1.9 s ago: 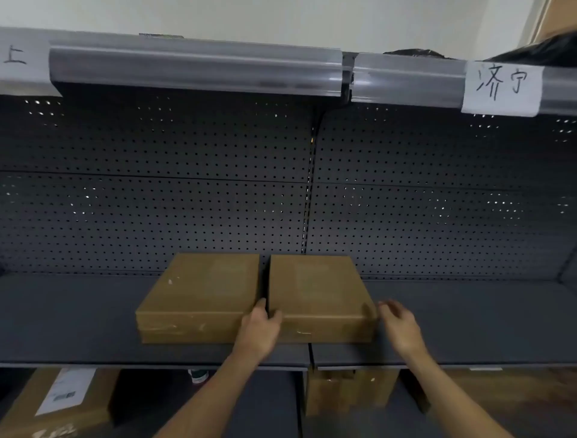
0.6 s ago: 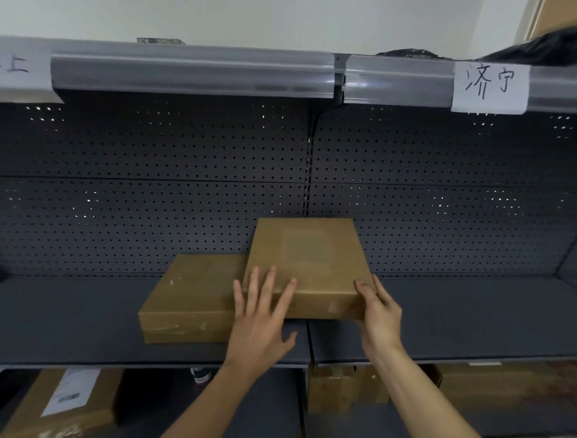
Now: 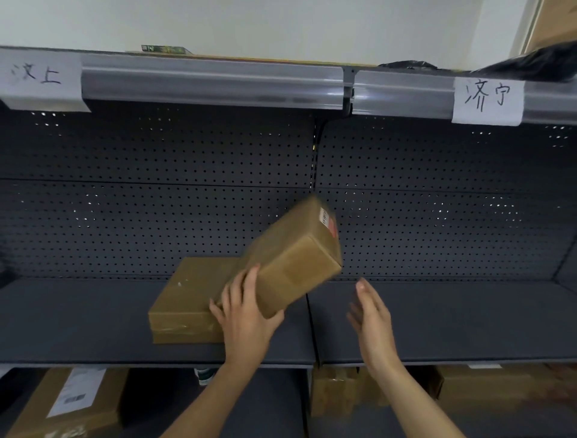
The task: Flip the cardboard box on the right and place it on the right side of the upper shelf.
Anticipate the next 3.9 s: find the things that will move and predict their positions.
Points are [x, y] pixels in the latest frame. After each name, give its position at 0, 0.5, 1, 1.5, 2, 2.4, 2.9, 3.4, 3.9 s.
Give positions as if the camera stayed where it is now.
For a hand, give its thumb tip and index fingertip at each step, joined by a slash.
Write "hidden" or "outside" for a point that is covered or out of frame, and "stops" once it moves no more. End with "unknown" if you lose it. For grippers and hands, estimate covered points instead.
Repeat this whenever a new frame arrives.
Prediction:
cardboard box labeled 济宁: [287, 257] [281, 263] [288, 264] [295, 271] [318, 259] [392, 206] [448, 52] [423, 47] [422, 73]
left hand: [286, 314]/[259, 268] [279, 305]/[250, 284] [260, 314]/[227, 294] [224, 313]/[218, 286] [223, 318]/[213, 278] [272, 277]/[257, 218] [367, 7]/[389, 15] outside [405, 15]/[385, 50]
right hand: [358, 283]/[359, 274] [309, 302]/[314, 285] [324, 295]/[335, 274] [338, 299]/[353, 271] [377, 316]/[387, 283] [508, 293]/[517, 248] outside outside [512, 27]/[505, 45]

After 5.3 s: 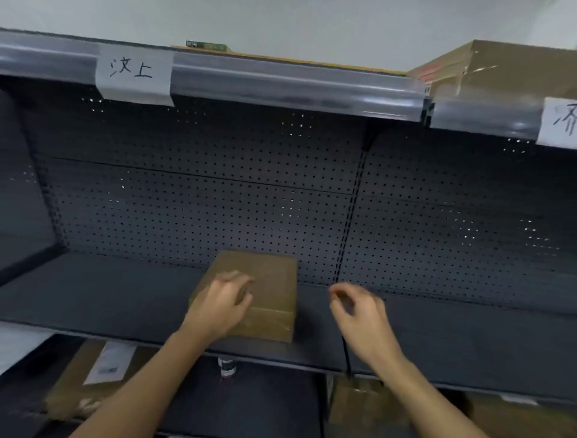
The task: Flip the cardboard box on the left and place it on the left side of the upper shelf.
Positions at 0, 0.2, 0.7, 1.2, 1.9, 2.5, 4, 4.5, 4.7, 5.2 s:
cardboard box labeled 汶上: [252, 294] [252, 294] [255, 297] [262, 291] [272, 282] [263, 267] [272, 275] [175, 263] [146, 222] [134, 27]
left hand: [248, 290]/[254, 278] [221, 315]/[224, 306] [215, 296]/[210, 283] [216, 303]/[206, 286] [266, 352]/[271, 296] [265, 292]/[232, 276] [204, 313]/[200, 285] [4, 360]/outside outside outside
right hand: [333, 298]/[327, 290] [302, 320]/[303, 309] [281, 300]/[292, 304] [298, 298]/[305, 292] [317, 287]/[332, 279] [326, 315]/[336, 310] [337, 306]/[339, 290] [174, 376]/[244, 277] [123, 360]/[215, 235] [104, 28]/outside

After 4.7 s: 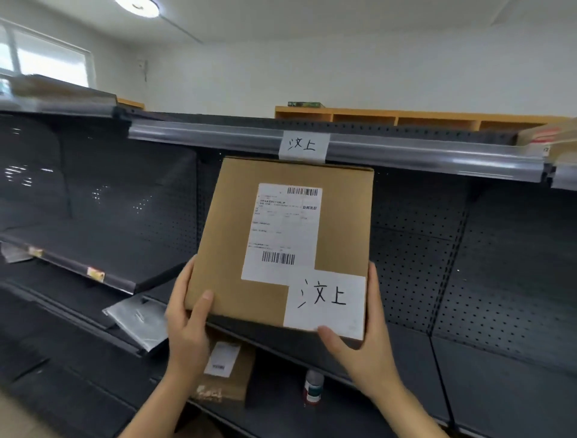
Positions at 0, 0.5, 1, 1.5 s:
cardboard box labeled 汶上: [284, 246] [298, 112] [305, 108] [314, 119]
left hand: [208, 290]/[199, 259] [229, 121]/[226, 112] [264, 74]/[264, 83] [286, 96]/[282, 108]
right hand: [315, 327]/[368, 257] [332, 138]/[372, 94] [331, 67]/[351, 85] [338, 97]/[348, 112]

